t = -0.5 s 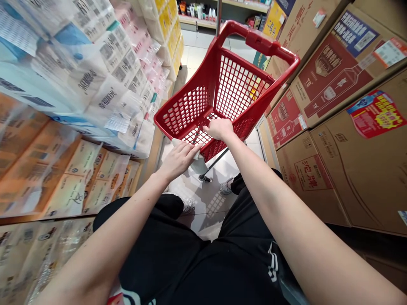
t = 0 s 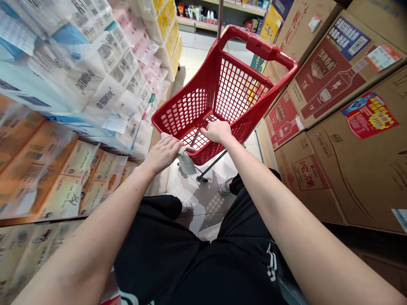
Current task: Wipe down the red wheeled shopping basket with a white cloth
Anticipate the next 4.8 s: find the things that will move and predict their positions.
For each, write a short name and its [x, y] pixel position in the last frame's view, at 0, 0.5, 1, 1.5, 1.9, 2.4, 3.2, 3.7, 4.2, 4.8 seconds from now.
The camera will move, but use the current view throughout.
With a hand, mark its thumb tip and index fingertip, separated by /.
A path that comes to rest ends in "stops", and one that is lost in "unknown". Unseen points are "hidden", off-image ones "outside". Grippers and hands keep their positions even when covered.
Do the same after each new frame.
red wheeled shopping basket: [218, 99] [221, 97] [220, 98] [219, 102] [214, 100] [204, 99] [200, 96] stops
white cloth: [185, 160] [196, 161] [188, 160] [207, 166] [210, 161] [184, 162] [194, 159] [204, 157] [195, 159] [211, 157]
left hand: [180, 151]/[185, 147] [186, 154]/[193, 148] [182, 148]/[184, 148] [203, 156]/[203, 155] [208, 153]/[206, 150] [179, 151]/[179, 152] [190, 152]/[188, 150] [196, 149]/[197, 150] [195, 151]/[192, 152] [210, 143]/[202, 149]
right hand: [202, 127]/[209, 132] [205, 128]/[212, 131] [208, 129]/[214, 130] [226, 130]/[228, 130] [214, 138]/[220, 138] [210, 137]/[214, 138] [207, 137]/[211, 142] [216, 134]/[219, 139] [214, 134]/[217, 139] [219, 135]/[221, 138]

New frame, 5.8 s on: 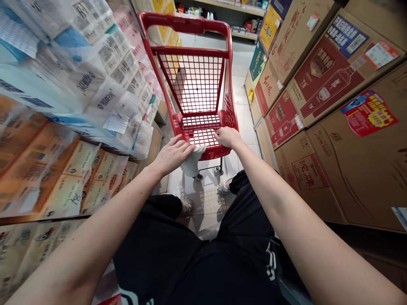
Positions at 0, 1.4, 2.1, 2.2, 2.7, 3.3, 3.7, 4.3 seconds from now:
white cloth: [192, 161] [201, 158] [206, 151] [205, 154] [202, 157] [201, 159] [202, 154] [207, 154]
left hand: [187, 152]/[196, 149] [202, 150]/[200, 150] [206, 140]/[204, 140] [205, 145]/[210, 140] [195, 151]/[205, 146] [203, 153]/[211, 138] [201, 147]/[205, 146] [204, 146]/[207, 145]
right hand: [216, 133]/[219, 139] [219, 131]/[223, 137] [220, 127]/[223, 133] stops

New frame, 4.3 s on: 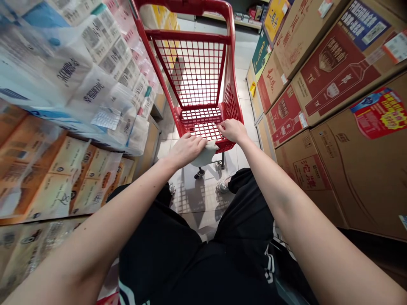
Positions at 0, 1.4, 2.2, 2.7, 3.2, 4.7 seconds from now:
red wheeled shopping basket: [198, 86] [197, 90] [195, 91] [185, 92] [191, 92] [191, 91]
white cloth: [205, 154] [211, 163] [224, 160] [228, 163] [213, 151] [201, 144]
left hand: [202, 145]/[205, 144] [209, 152]/[213, 151] [225, 150]/[227, 150] [229, 153]/[232, 151] [212, 141]/[217, 135] [200, 131]/[201, 130]
right hand: [220, 125]/[223, 131] [231, 128]/[235, 137] [242, 127]/[242, 131] [244, 128]/[244, 130] [242, 129]/[243, 133] [241, 129]/[242, 134]

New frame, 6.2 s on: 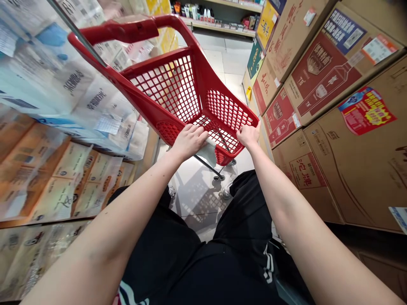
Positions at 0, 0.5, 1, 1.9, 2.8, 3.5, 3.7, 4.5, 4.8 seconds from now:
red wheeled shopping basket: [184, 98] [178, 101] [173, 101] [173, 101] [171, 101] [171, 99] [171, 100] [167, 105] [167, 104]
white cloth: [206, 152] [213, 151] [216, 149] [213, 148] [202, 145] [201, 144] [194, 143] [201, 146] [204, 145]
left hand: [206, 141]/[206, 138] [213, 140]/[212, 137] [217, 138]/[215, 134] [213, 136]/[210, 136] [202, 133]/[199, 133] [197, 132]/[197, 133] [190, 130]/[191, 131] [204, 135]/[199, 134] [205, 133]/[202, 133]
right hand: [239, 130]/[240, 134] [231, 132]/[231, 139] [229, 126]/[232, 137] [229, 127]/[232, 137] [230, 127]/[232, 138] [231, 126]/[232, 137] [231, 126]/[231, 138] [215, 124]/[221, 135] [216, 125]/[222, 133]

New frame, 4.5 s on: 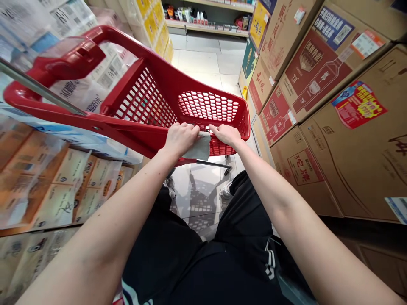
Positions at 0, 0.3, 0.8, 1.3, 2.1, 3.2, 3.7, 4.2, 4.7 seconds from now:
white cloth: [198, 147] [201, 146] [204, 147] [193, 149] [192, 147] [197, 149] [197, 148] [188, 151] [180, 149]
left hand: [200, 136]/[196, 135] [201, 133]/[199, 134] [202, 135]/[202, 137] [190, 136]/[192, 137] [198, 137]/[191, 136] [196, 137]/[197, 138] [201, 136]/[197, 137] [189, 137]/[198, 134] [177, 134]/[178, 137]
right hand: [211, 125]/[218, 135] [212, 126]/[219, 134] [216, 128]/[221, 133] [217, 127]/[222, 136] [219, 127]/[225, 134] [223, 129]/[228, 136] stops

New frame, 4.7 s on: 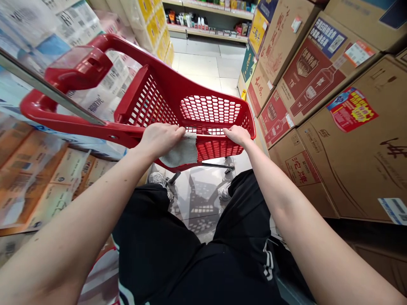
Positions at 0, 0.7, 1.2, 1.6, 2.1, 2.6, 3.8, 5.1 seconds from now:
red wheeled shopping basket: [169, 111] [170, 111] [171, 110] [171, 110] [170, 109] [171, 110] [178, 113] [178, 112]
white cloth: [181, 150] [182, 149] [185, 148] [198, 147] [207, 147] [189, 148] [193, 147] [172, 148]
left hand: [178, 135]/[179, 138] [181, 134]/[180, 136] [190, 135]/[184, 135] [199, 135]/[194, 136] [209, 135]/[204, 137] [185, 135]/[187, 135] [196, 132]/[192, 134] [170, 130]/[177, 129]
right hand: [225, 130]/[230, 139] [226, 129]/[230, 137] [227, 129]/[231, 136] [229, 128]/[233, 136] [229, 129]/[233, 137] [229, 128]/[234, 137] [206, 122]/[215, 133] [210, 122]/[217, 133]

